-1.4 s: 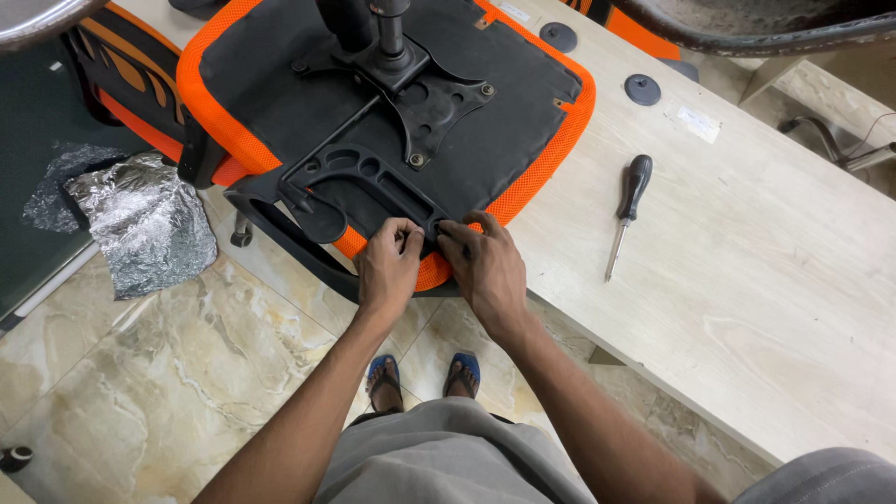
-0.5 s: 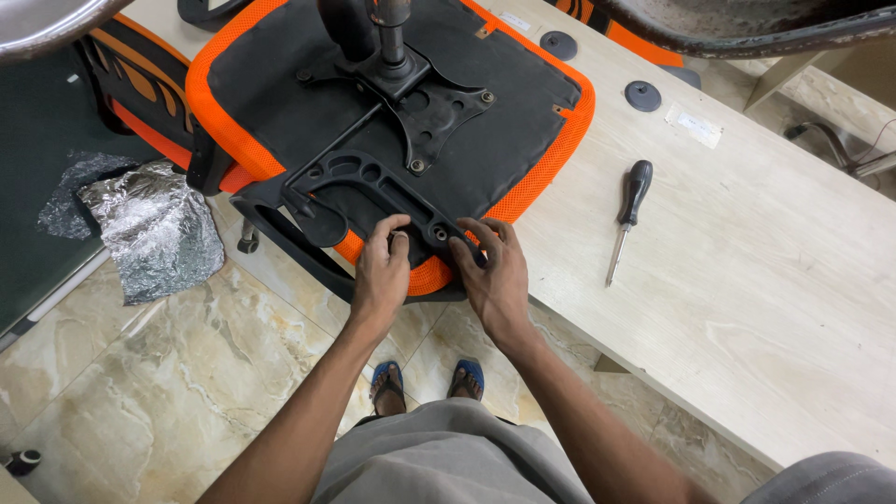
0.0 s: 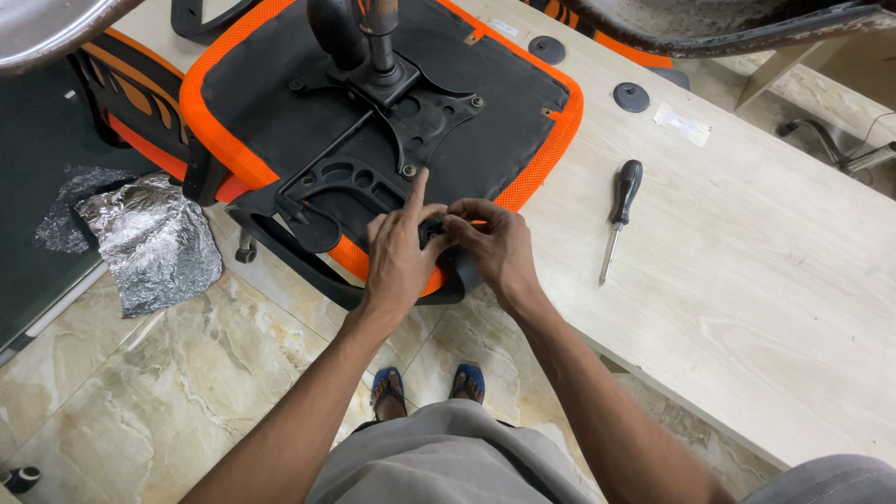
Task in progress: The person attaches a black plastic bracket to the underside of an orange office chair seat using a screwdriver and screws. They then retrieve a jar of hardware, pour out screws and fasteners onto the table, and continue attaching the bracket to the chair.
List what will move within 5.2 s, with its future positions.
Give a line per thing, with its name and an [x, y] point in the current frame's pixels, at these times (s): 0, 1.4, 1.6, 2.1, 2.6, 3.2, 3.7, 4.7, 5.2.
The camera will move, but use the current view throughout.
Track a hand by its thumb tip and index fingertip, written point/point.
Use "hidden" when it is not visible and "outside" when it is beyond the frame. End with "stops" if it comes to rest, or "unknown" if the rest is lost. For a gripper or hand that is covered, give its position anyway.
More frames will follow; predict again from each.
left hand: [446, 238]/[420, 172] [447, 261]/[432, 234] [445, 262]/[432, 234] [437, 260]/[422, 225] stops
right hand: [451, 221]/[448, 215] [439, 233]/[445, 232] [441, 237]/[448, 235] [438, 239]/[443, 231] [438, 236]/[453, 238] [436, 234]/[438, 229] [444, 240]/[431, 227] [453, 235]/[449, 227] [437, 232]/[435, 225]

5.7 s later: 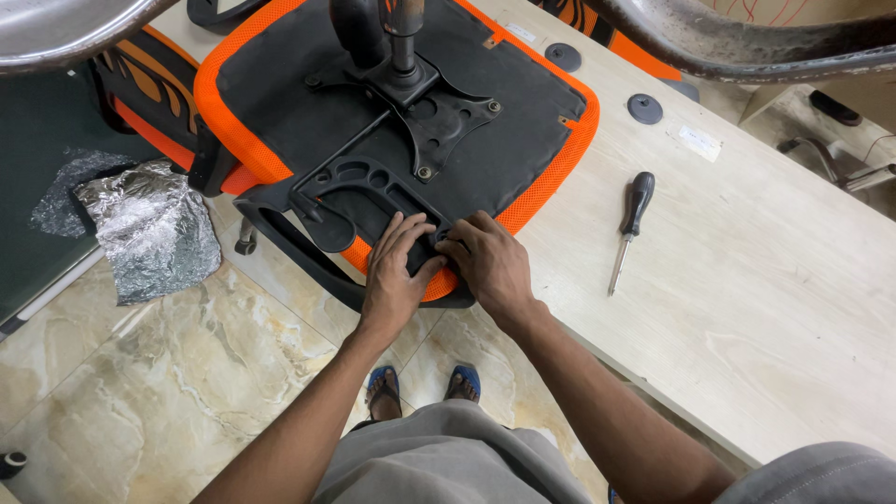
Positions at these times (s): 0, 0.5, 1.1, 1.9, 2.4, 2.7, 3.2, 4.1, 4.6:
right hand: [443, 243]/[448, 240] [449, 238]/[449, 232] [432, 242]/[443, 221] [439, 244]/[462, 247] [432, 246]/[451, 228] [438, 242]/[452, 241] [436, 243]/[453, 239] [430, 248]/[449, 228] [439, 243]/[442, 235]

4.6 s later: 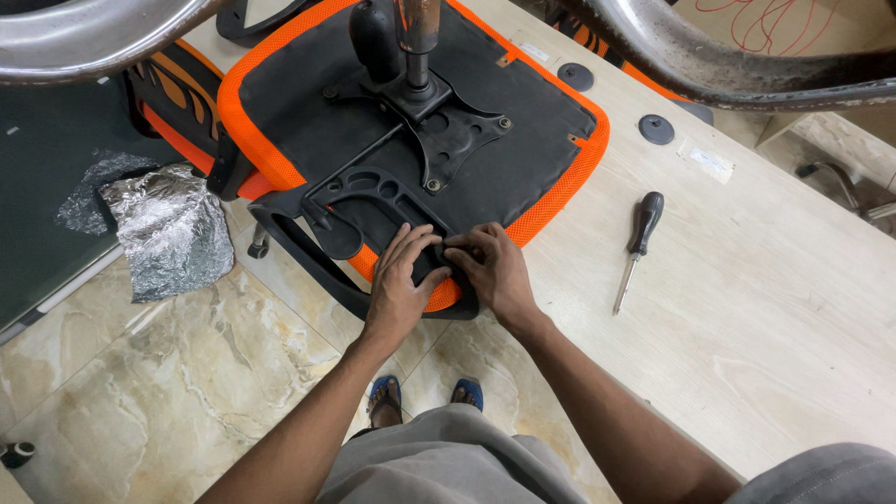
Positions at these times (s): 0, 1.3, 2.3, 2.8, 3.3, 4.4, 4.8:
black-handled screwdriver: [637, 249] [637, 249] [589, 197] [489, 164] [473, 165] [462, 180] [460, 184]
left hand: [447, 274]/[437, 241] [441, 244]/[398, 202] [444, 222]/[450, 212] [431, 232]/[435, 222] [433, 232]/[438, 222] [442, 248]/[446, 230] [457, 242]/[460, 242]
right hand: [445, 251]/[448, 243] [443, 276]/[465, 238] [571, 216]/[567, 206] [474, 178]/[466, 165] [460, 183]/[452, 167] [448, 215]/[447, 214] [441, 211]/[445, 194]

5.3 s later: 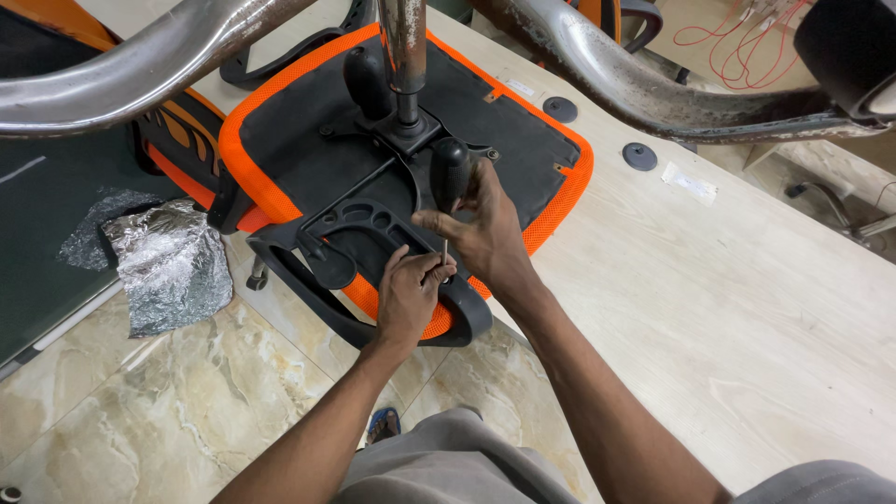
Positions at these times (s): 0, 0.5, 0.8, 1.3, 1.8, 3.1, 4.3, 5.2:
black-handled screwdriver: [448, 207] [462, 200] [446, 198] [444, 198] [457, 199] [463, 196] [454, 194] [436, 198]
right hand: [413, 218]/[450, 177] [421, 198]/[459, 136] [435, 214]/[435, 149] [416, 216]/[414, 154] [426, 196]/[441, 166] [424, 178]/[444, 134] [426, 189]/[425, 147] [409, 202]/[405, 163]

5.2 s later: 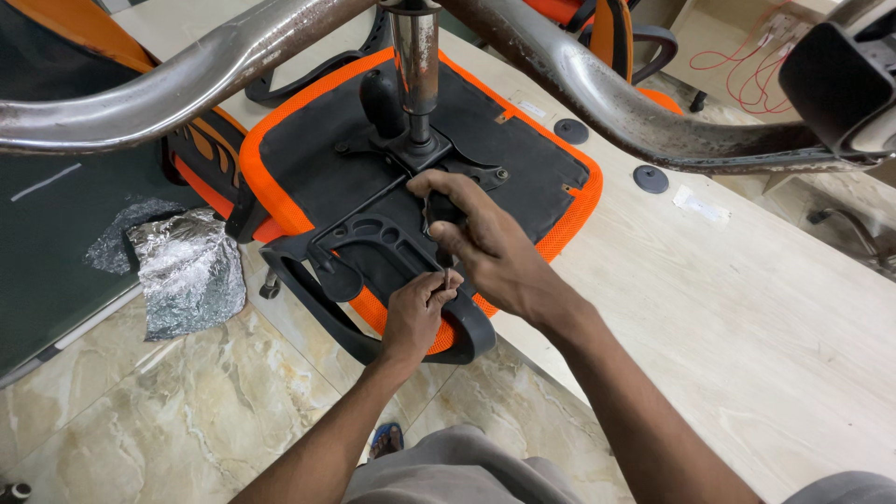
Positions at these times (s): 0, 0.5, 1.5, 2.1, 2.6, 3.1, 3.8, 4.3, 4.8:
black-handled screwdriver: [445, 232] [451, 236] [456, 231] [448, 235] [450, 231] [460, 246] [441, 241] [476, 232] [480, 287]
left hand: [455, 290]/[456, 280] [457, 288]/[452, 279] [454, 287]/[458, 278] [454, 288]/[457, 279] [453, 283]/[457, 276] [451, 293]/[459, 286] [452, 292]/[455, 284] [453, 289]/[455, 280] [447, 311]/[442, 273]
right hand: [421, 228]/[417, 190] [445, 202]/[436, 174] [445, 206]/[447, 175] [433, 217]/[431, 188] [435, 200]/[423, 181] [453, 231]/[425, 183] [414, 216]/[413, 204] [475, 184]/[477, 171] [455, 300]/[474, 288]

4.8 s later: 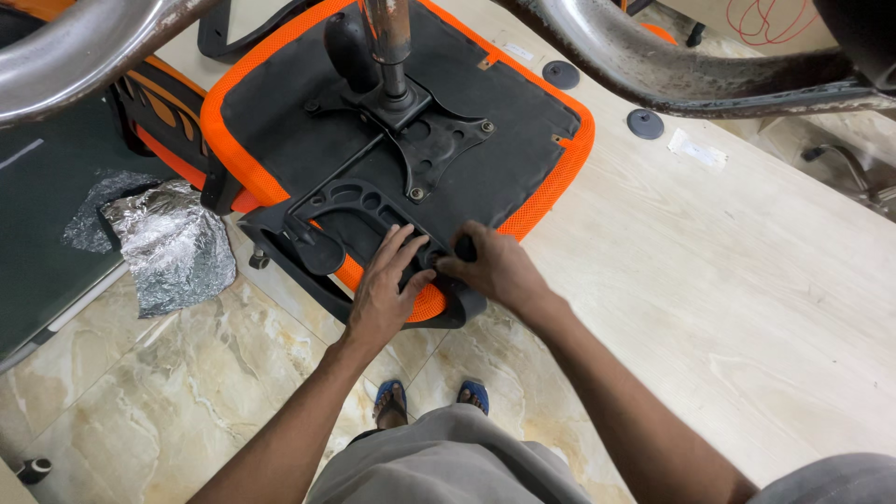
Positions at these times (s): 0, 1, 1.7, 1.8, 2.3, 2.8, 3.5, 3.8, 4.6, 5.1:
black-handled screwdriver: [465, 249] [461, 284] [478, 198] [471, 196] [446, 199] [446, 203] [438, 201] [432, 201] [422, 200] [417, 206]
left hand: [432, 275]/[424, 235] [433, 289]/[422, 256] [413, 254]/[424, 248] [416, 257]/[424, 249] [419, 258]/[426, 249] [418, 261]/[427, 249] [429, 264]/[430, 246] [439, 253]/[441, 242] [435, 263]/[444, 247] [437, 262]/[441, 252]
right hand: [439, 264]/[459, 250] [439, 309]/[464, 268] [495, 117]/[507, 104] [484, 118]/[499, 105] [461, 113]/[451, 133] [457, 115]/[445, 150] [442, 113]/[431, 146] [430, 113]/[419, 154] [394, 104]/[401, 168] [395, 102]/[394, 169]

